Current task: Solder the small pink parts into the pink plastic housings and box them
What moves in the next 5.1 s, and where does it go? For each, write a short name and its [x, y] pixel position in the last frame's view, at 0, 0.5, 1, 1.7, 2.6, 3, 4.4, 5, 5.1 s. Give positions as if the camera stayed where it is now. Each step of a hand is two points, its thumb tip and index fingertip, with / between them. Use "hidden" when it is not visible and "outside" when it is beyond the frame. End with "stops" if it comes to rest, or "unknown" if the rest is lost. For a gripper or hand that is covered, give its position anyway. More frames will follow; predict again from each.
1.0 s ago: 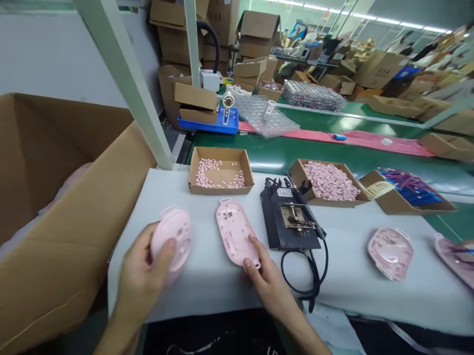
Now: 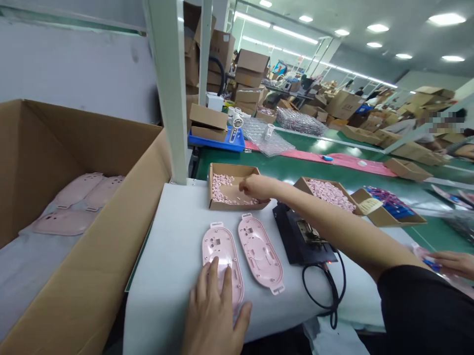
left hand: [240, 299]/[231, 268] [215, 267]/[220, 262] [212, 256]/[215, 248] [211, 254]/[214, 249] [212, 255]/[220, 246] [213, 253]/[221, 244] [219, 254]/[217, 245] [210, 253]/[218, 245] [208, 251]/[216, 244]
right hand: [245, 193]/[244, 192] [222, 246]/[215, 245] [219, 242]/[214, 241] [224, 243]/[215, 241] [222, 237]/[214, 227] [223, 239]/[212, 228] [217, 249]/[216, 237] [255, 189]/[256, 184] [250, 189]/[252, 184]

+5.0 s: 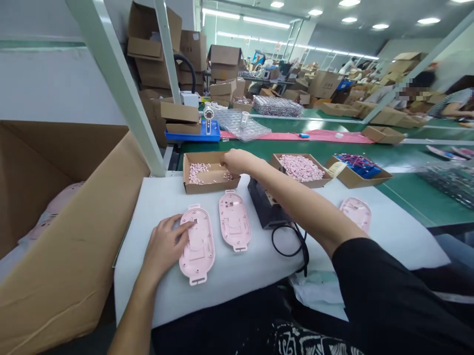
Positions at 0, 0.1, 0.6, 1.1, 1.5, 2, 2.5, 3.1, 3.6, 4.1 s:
pink plastic housing: [235, 221] [235, 221] [235, 221] [237, 227] [236, 246] [235, 246] [236, 250] [233, 246] [236, 245] [237, 244]
pink plastic housing: [196, 244] [196, 243] [193, 237] [190, 230] stops
black soldering iron: [289, 188] [289, 188] [289, 188] [289, 188] [289, 188] [289, 188] [289, 188] [289, 188] [315, 167] [284, 228]
small pink button part: hidden hidden hidden [231, 207] [229, 221] [230, 217] [233, 221] [232, 217] stops
left hand: [184, 230]/[193, 224] [182, 229]/[191, 223] [180, 225]/[184, 220] [240, 256]/[238, 241] [237, 263]/[233, 259] [230, 237]/[232, 228] [231, 234]/[234, 223] stops
right hand: [221, 171]/[223, 167] [220, 172]/[222, 168] [224, 177]/[222, 176] [235, 210]/[230, 213] [237, 221]/[231, 225] [242, 223]/[231, 219] [241, 225]/[232, 222] [291, 189]/[291, 185] [288, 199]/[298, 191] [271, 223]/[266, 216]

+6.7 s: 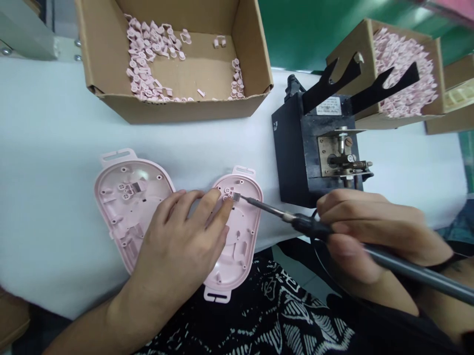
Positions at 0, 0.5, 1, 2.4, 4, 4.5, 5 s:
pink plastic housing: [233, 235] [222, 248] stops
pink plastic housing: [136, 212] [146, 232] [150, 235] [149, 235] [147, 237] [148, 238] [145, 232]
black soldering iron: [359, 248] [149, 247] [156, 229] [152, 223] [166, 224] [172, 218] hidden
left hand: [221, 220]/[231, 198] [118, 226]/[114, 215] [127, 222]/[127, 203] [123, 224]/[126, 206] [125, 225]/[125, 212] [126, 226]/[124, 212] [167, 312]/[158, 290]
right hand: [325, 231]/[333, 238] [138, 212]/[123, 224] [154, 218]/[166, 228] [148, 211]/[164, 220] [163, 216]/[177, 220] [174, 211]/[173, 219] unknown

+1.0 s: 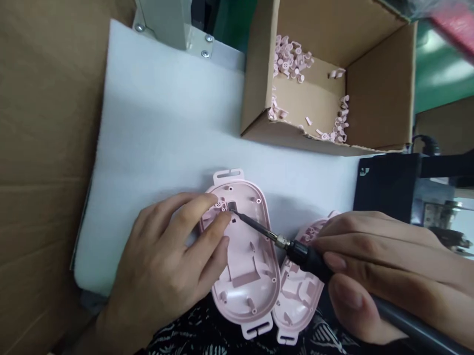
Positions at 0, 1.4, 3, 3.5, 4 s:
pink plastic housing: [240, 254] [240, 254] [236, 255] [237, 258] [257, 274]
black soldering iron: [355, 291] [337, 276] [338, 276] [348, 272] hidden
left hand: [216, 233]/[228, 215] [215, 235]/[226, 217] [216, 237]/[223, 223] [216, 237]/[223, 224] [259, 351]/[275, 334]
right hand: [334, 270]/[327, 278] [314, 254]/[311, 261] [323, 261]/[318, 263] [325, 255]/[319, 262] unknown

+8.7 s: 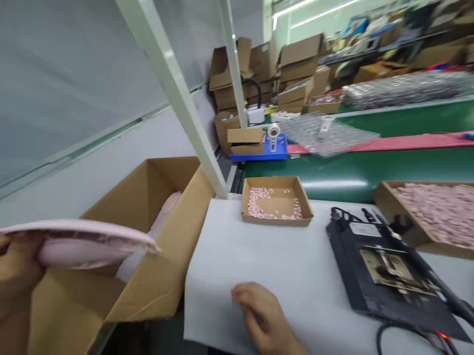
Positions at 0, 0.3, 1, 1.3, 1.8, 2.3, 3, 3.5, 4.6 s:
pink plastic housing: hidden outside [251, 264] [252, 265] [251, 270] stops
small pink button part: hidden hidden hidden hidden hidden [260, 231] [271, 235] [276, 237] [276, 237]
right hand: [245, 308]/[233, 301] outside [289, 284]/[290, 261] [275, 224]/[271, 221] [261, 208]/[263, 208] [267, 231]/[267, 232] [281, 234]/[274, 228] [284, 237]/[275, 229] [283, 238]/[276, 229]

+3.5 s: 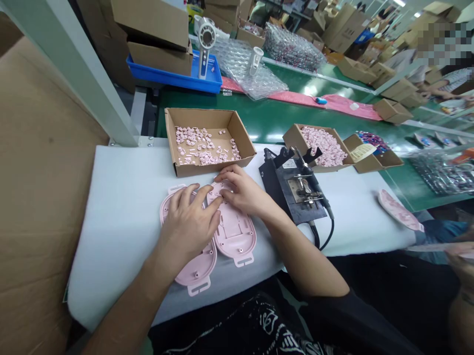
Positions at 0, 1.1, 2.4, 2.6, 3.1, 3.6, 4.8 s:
pink plastic housing: [189, 242] [189, 242] [189, 242] [189, 242] [178, 248] [188, 248] [184, 244]
small pink button part: [221, 192] [220, 192] hidden hidden [212, 207] hidden hidden
small pink button part: hidden hidden hidden hidden [202, 141] [165, 218] hidden
left hand: [218, 211]/[222, 197] [216, 210]/[220, 198] [212, 214]/[219, 204] [211, 214]/[219, 204] [163, 209]/[170, 194] [152, 218]/[163, 201] [168, 218]/[161, 205]

